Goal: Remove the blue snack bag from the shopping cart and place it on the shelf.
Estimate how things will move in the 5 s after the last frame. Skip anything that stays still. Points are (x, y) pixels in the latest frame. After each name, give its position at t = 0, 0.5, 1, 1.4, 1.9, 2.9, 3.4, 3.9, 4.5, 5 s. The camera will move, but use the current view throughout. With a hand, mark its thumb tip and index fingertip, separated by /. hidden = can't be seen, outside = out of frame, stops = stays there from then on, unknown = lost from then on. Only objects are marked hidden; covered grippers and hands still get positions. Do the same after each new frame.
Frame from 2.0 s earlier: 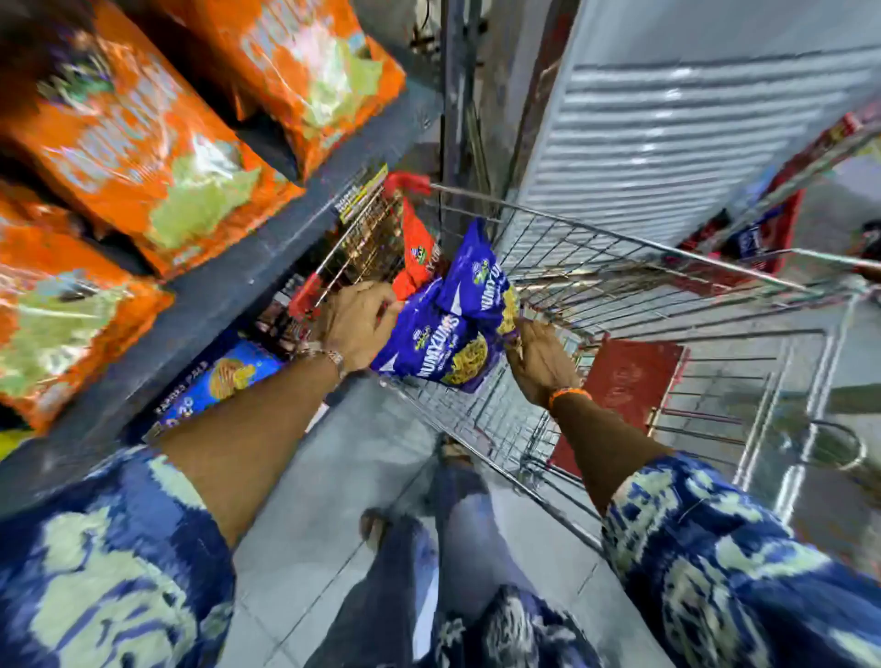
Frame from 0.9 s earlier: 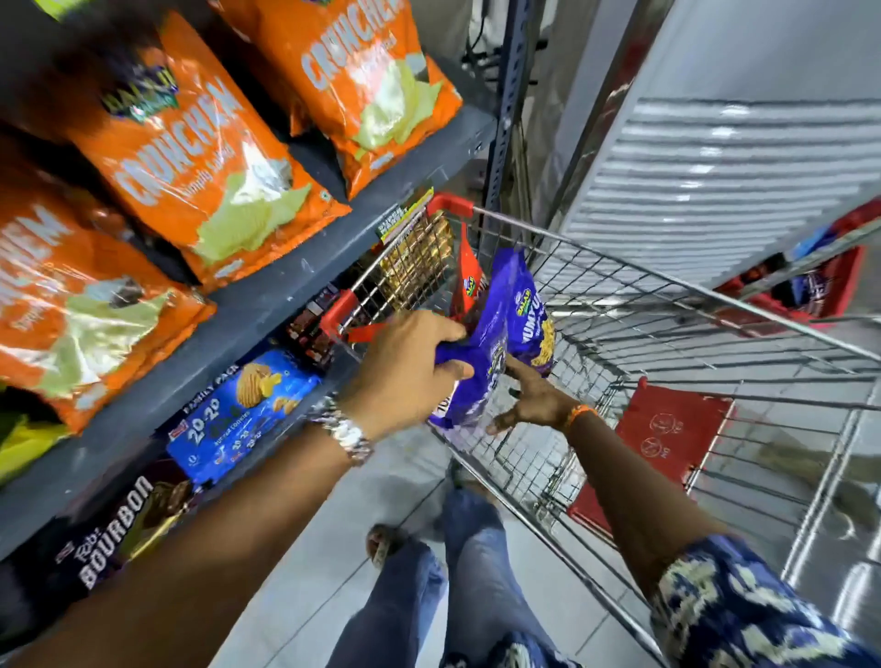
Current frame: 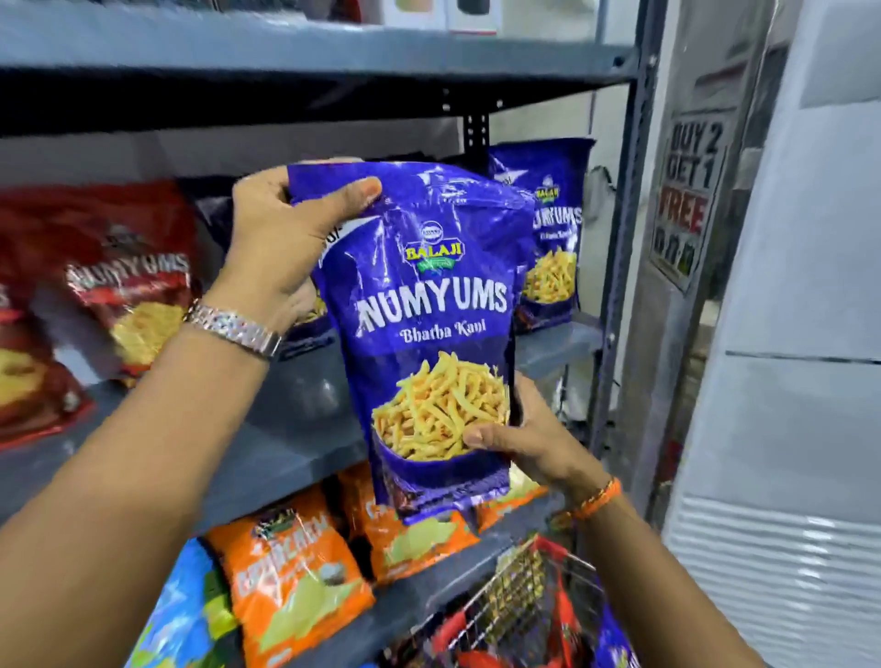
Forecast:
blue Numyums snack bag: (434, 335) (391, 254) (413, 258) stops
blue Numyums snack bag: (614, 645) (614, 645) (614, 645) (614, 645) (614, 645) outside outside (607, 656) (514, 591) (324, 308)
left hand: (379, 199)/(366, 180) (346, 129)/(332, 128) (374, 169)/(354, 169) (375, 163)/(352, 171) (424, 277)/(361, 250) outside outside (558, 556)/(574, 547) (434, 444)/(439, 432) (216, 192)/(206, 204)
right hand: (467, 440)/(453, 382) (418, 328)/(415, 291) (438, 309)/(438, 282) (439, 297)/(443, 282) (636, 509)/(632, 464) outside outside outside outside/(547, 599) (345, 408)/(364, 342)

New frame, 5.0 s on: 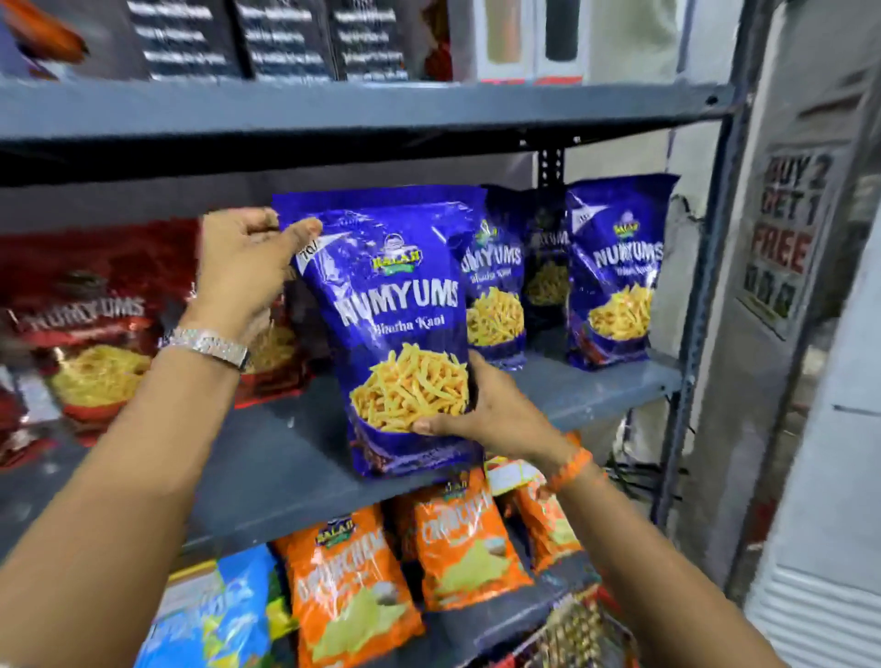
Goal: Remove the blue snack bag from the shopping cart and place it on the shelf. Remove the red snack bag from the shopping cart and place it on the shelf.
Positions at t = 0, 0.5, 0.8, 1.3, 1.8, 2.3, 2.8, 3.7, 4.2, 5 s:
blue Numyums snack bag: (399, 331) (374, 306) (373, 310) stops
red Numyums snack bag: outside outside outside outside outside outside outside (614, 652) (562, 528) (21, 392)
left hand: (321, 226)/(313, 237) (314, 228)/(303, 225) (314, 230)/(299, 227) (305, 247)/(268, 239) (492, 518)/(503, 520) outside outside (580, 565)/(580, 552) (491, 404)/(492, 419) outside
right hand: (417, 429)/(435, 366) (396, 379)/(406, 330) (395, 380)/(405, 333) (450, 395)/(458, 338) outside/(653, 633) outside outside outside outside/(586, 624) (91, 496)/(96, 449)

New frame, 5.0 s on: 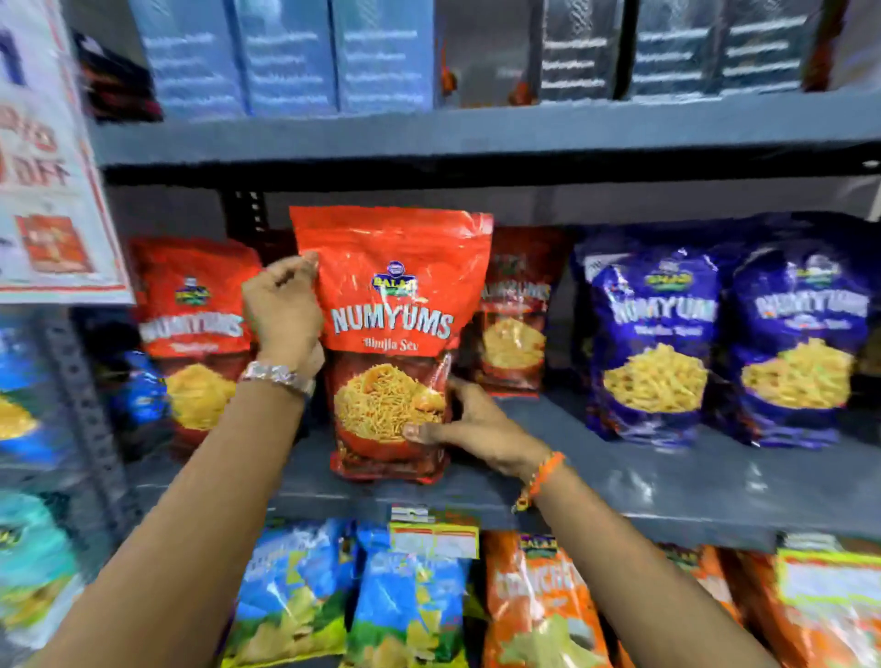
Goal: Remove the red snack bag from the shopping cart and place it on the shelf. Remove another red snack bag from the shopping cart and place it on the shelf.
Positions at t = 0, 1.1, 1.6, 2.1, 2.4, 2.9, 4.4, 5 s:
red Numyums snack bag: (394, 344) (386, 319) stops
red Numyums snack bag: outside outside outside outside outside outside hidden (501, 327)
left hand: (317, 263)/(325, 267) (381, 272)/(343, 271) outside outside outside outside unknown
right hand: (410, 438)/(411, 402) (522, 481)/(530, 430) outside outside outside outside unknown

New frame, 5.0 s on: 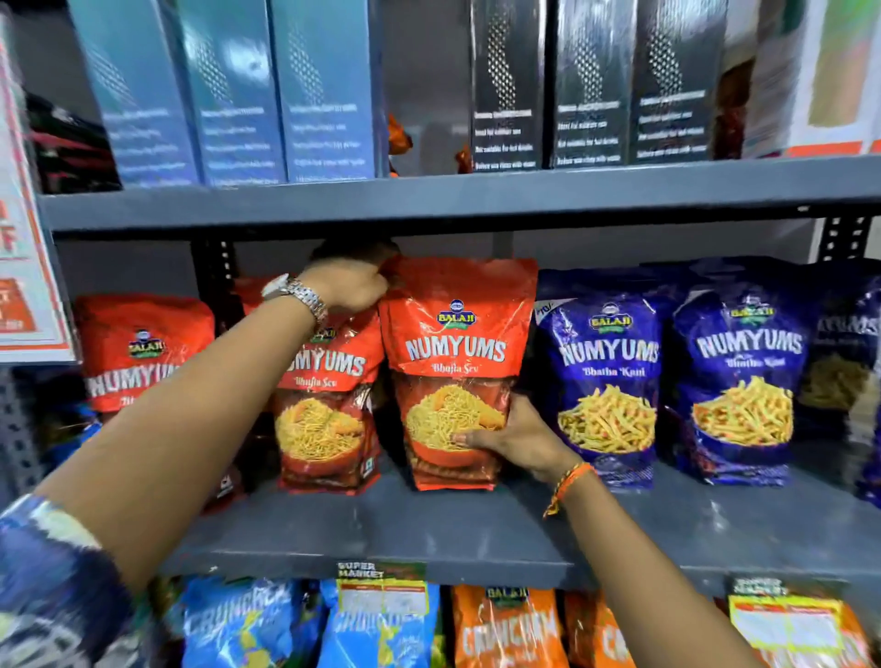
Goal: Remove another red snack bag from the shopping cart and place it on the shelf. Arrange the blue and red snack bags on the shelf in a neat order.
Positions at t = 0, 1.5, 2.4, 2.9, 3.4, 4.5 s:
blue Numyums snack bag: (743, 376) (743, 376) (743, 376) (743, 376) (743, 376) (773, 382)
red Numyums snack bag: (325, 393) (323, 384) (318, 396) (315, 394) (300, 395) (300, 395)
red Numyums snack bag: (454, 372) (461, 383) (466, 391) (461, 392) stops
left hand: (386, 280)/(368, 288) (377, 465)/(271, 408) (370, 482)/(254, 429) (371, 481)/(256, 430) (451, 504)/(368, 443) (656, 454)/(579, 418)
right hand: (459, 444)/(462, 406) (456, 477)/(471, 417) (467, 492)/(476, 427) (465, 492)/(475, 427) (625, 499)/(655, 448) (715, 442)/(803, 410)

